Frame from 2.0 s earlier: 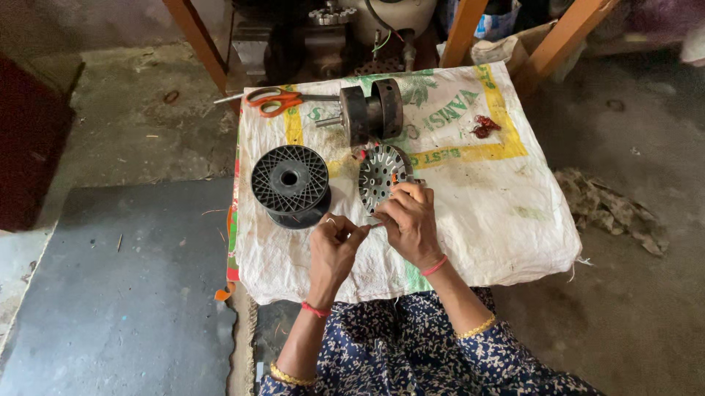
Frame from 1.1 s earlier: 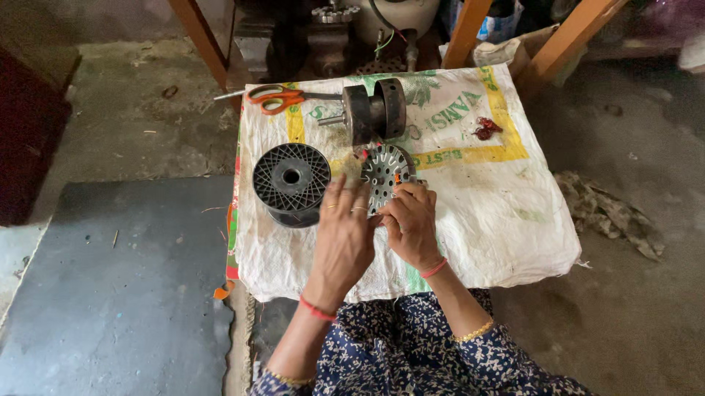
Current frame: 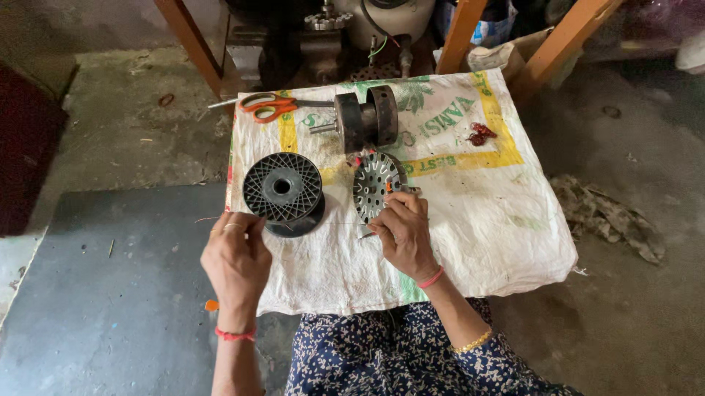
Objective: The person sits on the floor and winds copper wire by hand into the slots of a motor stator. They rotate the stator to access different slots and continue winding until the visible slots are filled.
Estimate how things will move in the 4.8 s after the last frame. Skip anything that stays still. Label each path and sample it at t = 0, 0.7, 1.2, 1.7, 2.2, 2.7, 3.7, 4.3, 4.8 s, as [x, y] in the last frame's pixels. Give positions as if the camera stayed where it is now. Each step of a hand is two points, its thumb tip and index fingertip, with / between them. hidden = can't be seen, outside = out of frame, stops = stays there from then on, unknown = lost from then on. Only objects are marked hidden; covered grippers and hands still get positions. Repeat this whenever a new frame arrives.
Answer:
thin copper wire strand: [262, 220] [389, 199] [373, 211] [345, 244] [364, 222] [383, 199] [404, 183] stops
left hand: [256, 221]/[256, 224] [386, 197]/[385, 200] [370, 222]/[376, 220] [316, 271]/[319, 268] [374, 222]/[370, 201] [381, 190]/[385, 194] [394, 182]/[391, 181] [391, 182]/[389, 182] [385, 183]/[381, 187]
right hand: [371, 225]/[377, 227] [366, 229]/[366, 223] [395, 209]/[371, 195] [380, 208]/[378, 209] [381, 222]/[377, 218] [388, 209]/[385, 203] [417, 187]/[415, 186] [417, 188]/[416, 190] [418, 188]/[417, 191]

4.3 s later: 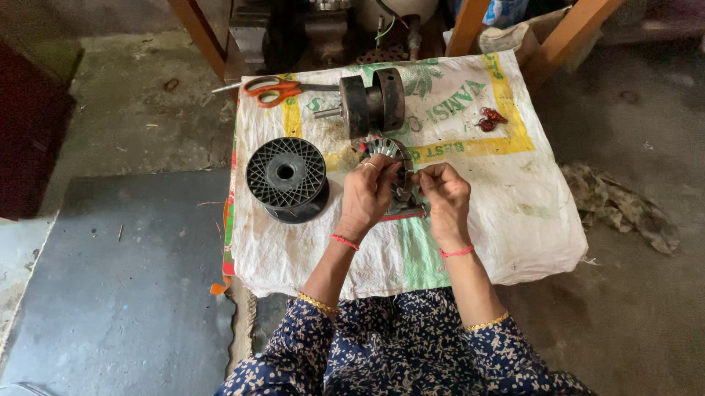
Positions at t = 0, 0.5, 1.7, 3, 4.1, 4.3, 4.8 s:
thin copper wire strand: [408, 171] [405, 172] [400, 152] [392, 210] [407, 179] [408, 176] [398, 163]
left hand: [395, 166]/[393, 166] [389, 167]/[385, 171] [388, 139]/[388, 148] [386, 218]/[376, 197] [395, 188]/[391, 177] [391, 179]/[383, 176] [382, 161]/[372, 168]
right hand: [421, 173]/[420, 175] [423, 174]/[422, 177] [414, 164]/[410, 165] [401, 208]/[399, 200] [417, 176]/[417, 177] [425, 174]/[425, 175] [420, 168]/[416, 168]

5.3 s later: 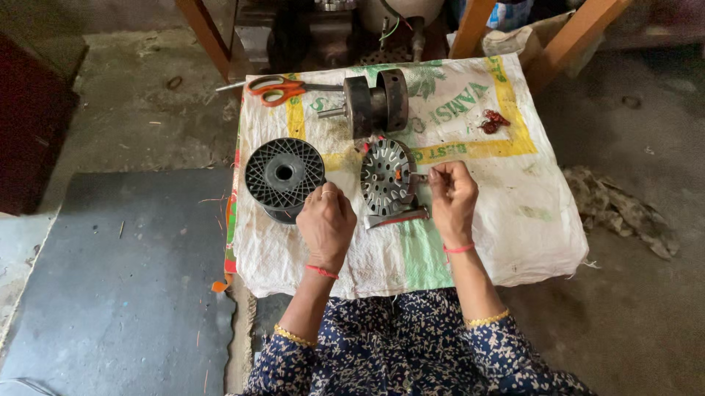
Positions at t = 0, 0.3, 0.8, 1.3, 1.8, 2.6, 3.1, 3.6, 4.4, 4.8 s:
thin copper wire strand: [355, 185] [366, 216] [386, 207] [408, 190] [412, 180] [407, 163] [383, 171] [363, 197] [397, 200] [414, 184]
left hand: [339, 194]/[336, 199] [357, 219]/[350, 225] [383, 195]/[379, 198] [396, 181]/[390, 182] [399, 177]/[390, 180] [395, 156]/[391, 162] [369, 174]/[361, 181] [358, 194]/[356, 201] [394, 194]/[387, 191] [408, 183]/[397, 181]
right hand: [432, 172]/[433, 173] [373, 211]/[374, 194] [387, 225]/[396, 223] [414, 197]/[420, 196] [426, 180]/[426, 182] [426, 165]/[423, 171] [413, 172]/[412, 173] [426, 189]/[430, 185] [399, 211]/[400, 204] [417, 193]/[419, 187]

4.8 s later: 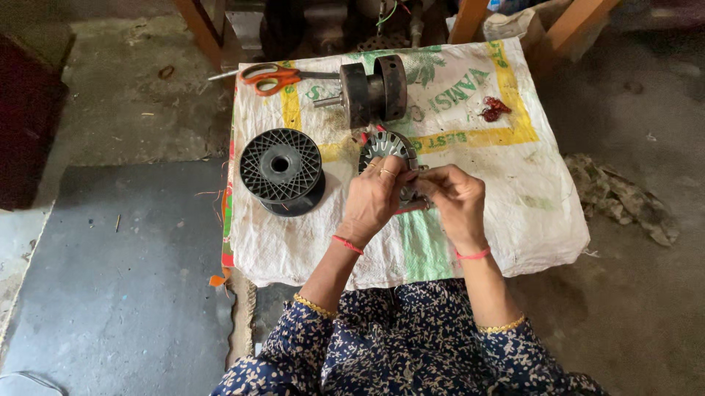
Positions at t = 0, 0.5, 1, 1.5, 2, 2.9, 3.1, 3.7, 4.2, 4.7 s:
thin copper wire strand: [416, 176] [418, 170] [417, 171] [406, 150] [372, 151] [358, 171] [361, 174] [362, 176] stops
left hand: [410, 175]/[399, 173] [411, 175]/[405, 171] [405, 181]/[401, 171] [389, 146]/[381, 151] [361, 147]/[359, 157] [354, 172]/[357, 177] [357, 175]/[360, 181] [358, 176]/[362, 182] [363, 182]/[365, 188] [362, 181]/[365, 190]
right hand: [420, 185]/[422, 179] [423, 172]/[428, 170] [428, 170]/[429, 170] [422, 154]/[423, 151] [413, 166]/[413, 164] [393, 162]/[412, 152] [392, 166]/[417, 152] [390, 167]/[415, 157] [396, 145]/[410, 138] [412, 137]/[415, 143]

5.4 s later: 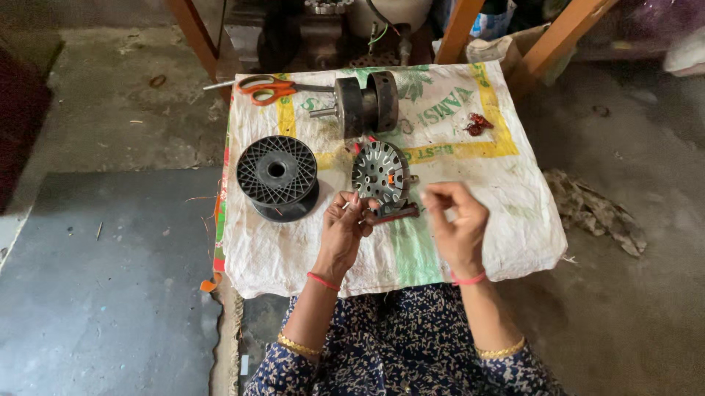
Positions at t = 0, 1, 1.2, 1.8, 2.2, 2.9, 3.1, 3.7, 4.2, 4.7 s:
thin copper wire strand: [361, 195] [395, 198] [406, 188] [405, 181] [407, 175] [389, 156] [366, 169] [353, 181] [363, 195] [366, 202]
left hand: [355, 197]/[358, 203] [399, 191]/[391, 192] [399, 185]/[387, 183] [395, 183]/[390, 184] [403, 182]/[395, 180] [373, 151]/[358, 156] [354, 168]/[341, 171] [348, 178]/[335, 186] [360, 194]/[351, 201] [362, 202]/[350, 209]
right hand: [428, 194]/[430, 193] [401, 205]/[399, 200] [410, 193]/[410, 195] [414, 183]/[413, 183] [414, 177]/[415, 180] [407, 168]/[409, 168] [405, 169]/[408, 172] [384, 183]/[410, 165] [385, 176]/[398, 169] [383, 180]/[398, 172]

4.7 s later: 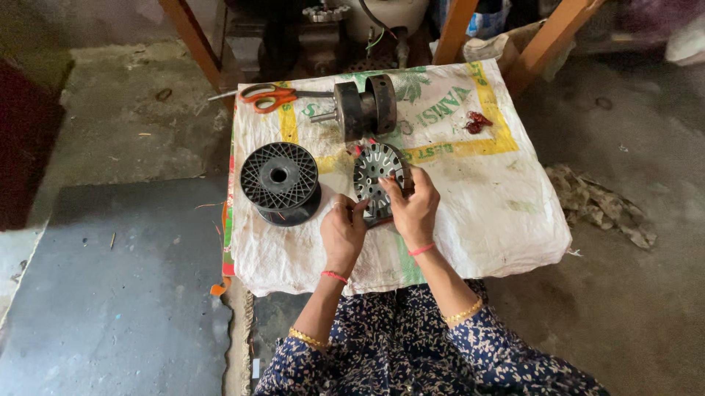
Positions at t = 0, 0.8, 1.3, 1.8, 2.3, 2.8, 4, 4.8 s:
thin copper wire strand: [368, 201] [382, 206] [398, 187] [403, 181] [405, 179] [394, 164] [346, 175] [380, 203]
left hand: [364, 201]/[352, 209] [375, 192]/[370, 193] [390, 180]/[386, 176] [390, 177]/[385, 178] [393, 180]/[388, 182] [366, 152]/[369, 161] [333, 171]/[334, 181] [378, 183]/[382, 189]
right hand: [383, 179]/[397, 171] [390, 217]/[388, 211] [406, 198]/[410, 194] [415, 187]/[419, 185] [412, 179]/[415, 179] [410, 169]/[412, 167] [431, 169]/[432, 169] [385, 214]/[385, 213]

